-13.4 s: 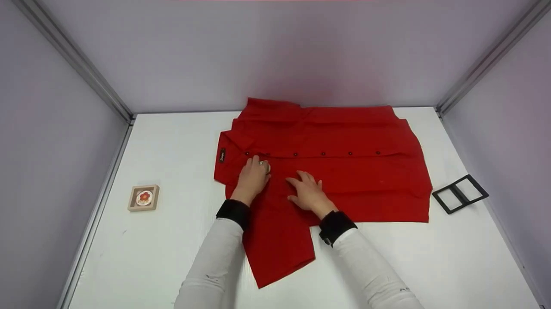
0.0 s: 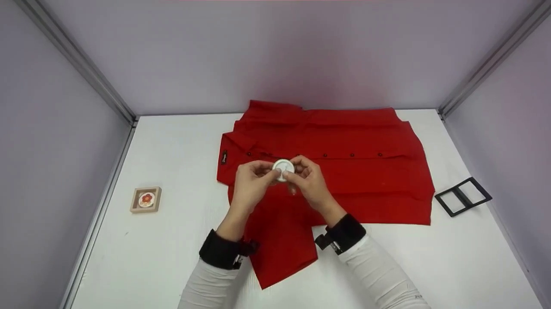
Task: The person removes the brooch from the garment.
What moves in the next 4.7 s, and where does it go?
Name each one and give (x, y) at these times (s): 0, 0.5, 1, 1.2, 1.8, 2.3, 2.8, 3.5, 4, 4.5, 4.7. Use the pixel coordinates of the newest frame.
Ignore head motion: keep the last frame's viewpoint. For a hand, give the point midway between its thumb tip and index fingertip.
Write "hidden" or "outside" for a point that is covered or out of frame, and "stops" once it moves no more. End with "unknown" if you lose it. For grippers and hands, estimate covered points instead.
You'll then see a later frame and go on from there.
round green and white brooch: (283, 170) (286, 172) (285, 174) (285, 174) (283, 175) (284, 179) (287, 182) (304, 187) (326, 189) (369, 186) (389, 188)
left hand: (278, 169) (280, 171) (279, 173) (279, 173) (277, 172) (278, 178) (281, 185) (278, 192) (261, 188) stops
right hand: (283, 170) (286, 171) (287, 172) (286, 173) (287, 168) (289, 180) (290, 180) (307, 185) (330, 187) (374, 186) (394, 189)

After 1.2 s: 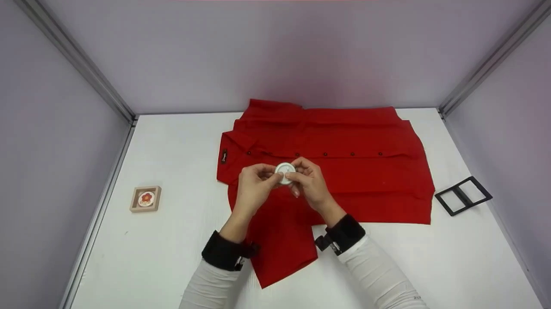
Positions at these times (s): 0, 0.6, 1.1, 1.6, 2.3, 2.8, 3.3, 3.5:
round green and white brooch: (285, 173) (283, 175) (284, 179) (287, 181) (304, 186) (326, 188) (369, 185) (389, 187)
left hand: (279, 172) (277, 171) (278, 177) (281, 184) (278, 192) (261, 187) stops
right hand: (286, 173) (287, 168) (289, 179) (290, 180) (307, 184) (330, 187) (374, 186) (394, 188)

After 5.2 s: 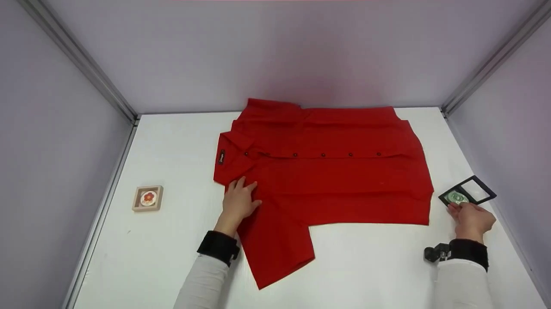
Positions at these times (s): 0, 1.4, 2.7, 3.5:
right hand: (462, 205) (493, 183) (459, 193) (461, 196)

